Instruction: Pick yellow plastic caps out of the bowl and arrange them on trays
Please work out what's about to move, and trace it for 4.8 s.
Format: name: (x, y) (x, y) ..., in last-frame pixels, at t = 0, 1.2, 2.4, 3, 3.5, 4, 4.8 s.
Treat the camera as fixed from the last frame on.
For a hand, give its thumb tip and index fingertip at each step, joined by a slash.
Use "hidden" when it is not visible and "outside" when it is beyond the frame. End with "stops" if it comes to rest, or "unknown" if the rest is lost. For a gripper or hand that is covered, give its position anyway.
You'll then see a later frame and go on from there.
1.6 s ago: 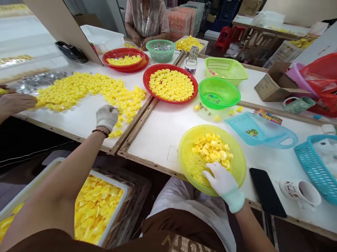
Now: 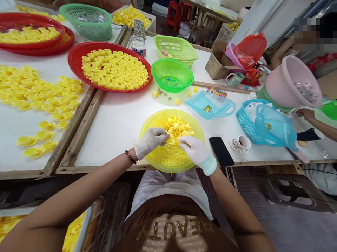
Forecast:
yellow plastic cap: (170, 139) hidden (24, 129) stops
left hand: (170, 136)/(167, 138) (45, 115)/(23, 127) (169, 142)/(170, 138) (168, 138)/(166, 139) (26, 107)/(22, 117) (70, 105)/(62, 114) (170, 134)/(168, 136)
right hand: (181, 143)/(177, 143) (160, 159)/(167, 154) (178, 142)/(175, 142) (178, 142)/(174, 143) unknown

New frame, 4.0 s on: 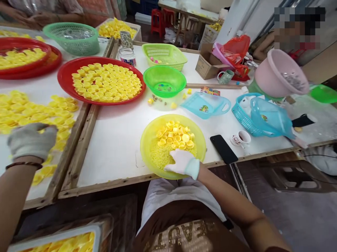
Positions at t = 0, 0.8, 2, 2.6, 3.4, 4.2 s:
yellow plastic cap: hidden (172, 141) (56, 158) (148, 146) (31, 160) hidden
left hand: (67, 125)/(61, 135) (172, 140)/(171, 142) (52, 156)/(54, 157) (143, 145)/(144, 146) (54, 153)/(48, 157) (164, 146)/(164, 147)
right hand: (167, 166)/(174, 160) (178, 148)/(175, 148) (168, 165)/(169, 163) (171, 160)/(171, 164) (173, 159)/(171, 161) (176, 157)/(177, 161)

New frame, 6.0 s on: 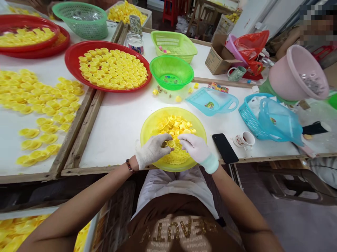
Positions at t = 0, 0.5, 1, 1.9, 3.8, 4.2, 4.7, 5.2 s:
yellow plastic cap: (171, 144) (5, 135) (10, 144) (17, 157) stops
yellow plastic cap: hidden hidden hidden (170, 139) hidden (13, 148) stops
left hand: (173, 148)/(172, 141) (33, 133)/(24, 132) unknown
right hand: (182, 142)/(177, 141) (177, 154)/(176, 153) (168, 157)/(175, 153) (178, 142)/(174, 141) (179, 150)/(181, 153) (170, 157)/(169, 156) (178, 155)/(176, 151) (178, 149)/(174, 150)

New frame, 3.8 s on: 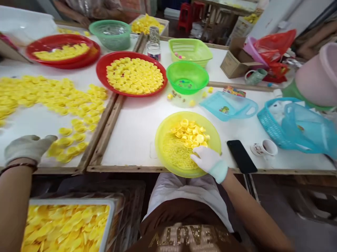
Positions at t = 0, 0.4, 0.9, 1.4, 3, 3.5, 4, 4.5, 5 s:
yellow plastic cap: hidden hidden hidden (179, 145) hidden (42, 159) stops
yellow plastic cap: hidden hidden hidden hidden hidden hidden (186, 140) (186, 145) (181, 145)
left hand: (65, 131)/(45, 140) (170, 129)/(171, 128) (177, 148)/(178, 144) (178, 149)/(179, 144) unknown
right hand: (192, 154)/(195, 158) (183, 161)/(182, 159) (192, 159)/(190, 155) (192, 154)/(188, 154) (186, 163)/(191, 161) (184, 162)/(181, 160) (192, 144)/(188, 143) (193, 153)/(194, 158) (193, 151)/(189, 150)

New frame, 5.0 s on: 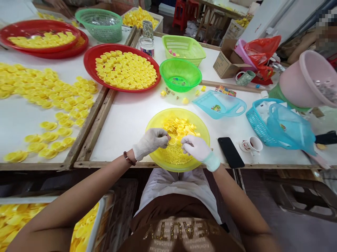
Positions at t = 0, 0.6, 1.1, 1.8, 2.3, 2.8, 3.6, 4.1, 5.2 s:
yellow plastic cap: (173, 141) outside (18, 145) (18, 145) (18, 145) (18, 145) hidden hidden hidden
yellow plastic cap: hidden hidden hidden (179, 143) (171, 142) (155, 144) (75, 119) (20, 133) hidden
left hand: (170, 139)/(169, 141) outside (97, 113)/(96, 113) (176, 147)/(178, 142) (171, 147)/(171, 141) (156, 149)/(157, 141) (78, 121)/(70, 120) (24, 121)/(11, 134) (203, 135)/(202, 130)
right hand: (185, 147)/(180, 146) (181, 152)/(179, 154) (169, 160)/(173, 154) (184, 144)/(179, 142) (181, 152)/(180, 155) (163, 146)/(162, 143) (175, 157)/(174, 151) (176, 155)/(174, 151) (242, 129)/(204, 116)

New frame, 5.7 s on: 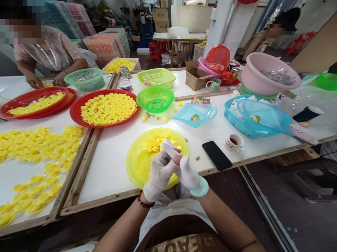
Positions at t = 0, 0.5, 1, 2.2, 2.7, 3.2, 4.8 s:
yellow plastic cap: hidden hidden hidden (150, 157) (157, 165) (150, 161) (157, 163)
left hand: (182, 158)/(180, 156) (167, 144)/(170, 145) (180, 161)/(185, 163) (153, 160)/(148, 154) (161, 167)/(157, 160) (153, 164)/(149, 156) (159, 167)/(161, 163)
right hand: (181, 154)/(160, 147) (198, 138)/(167, 133) (192, 133)/(176, 130) (168, 153)/(158, 142) (166, 147)/(161, 138) (161, 151)/(156, 146) (162, 160)/(156, 162)

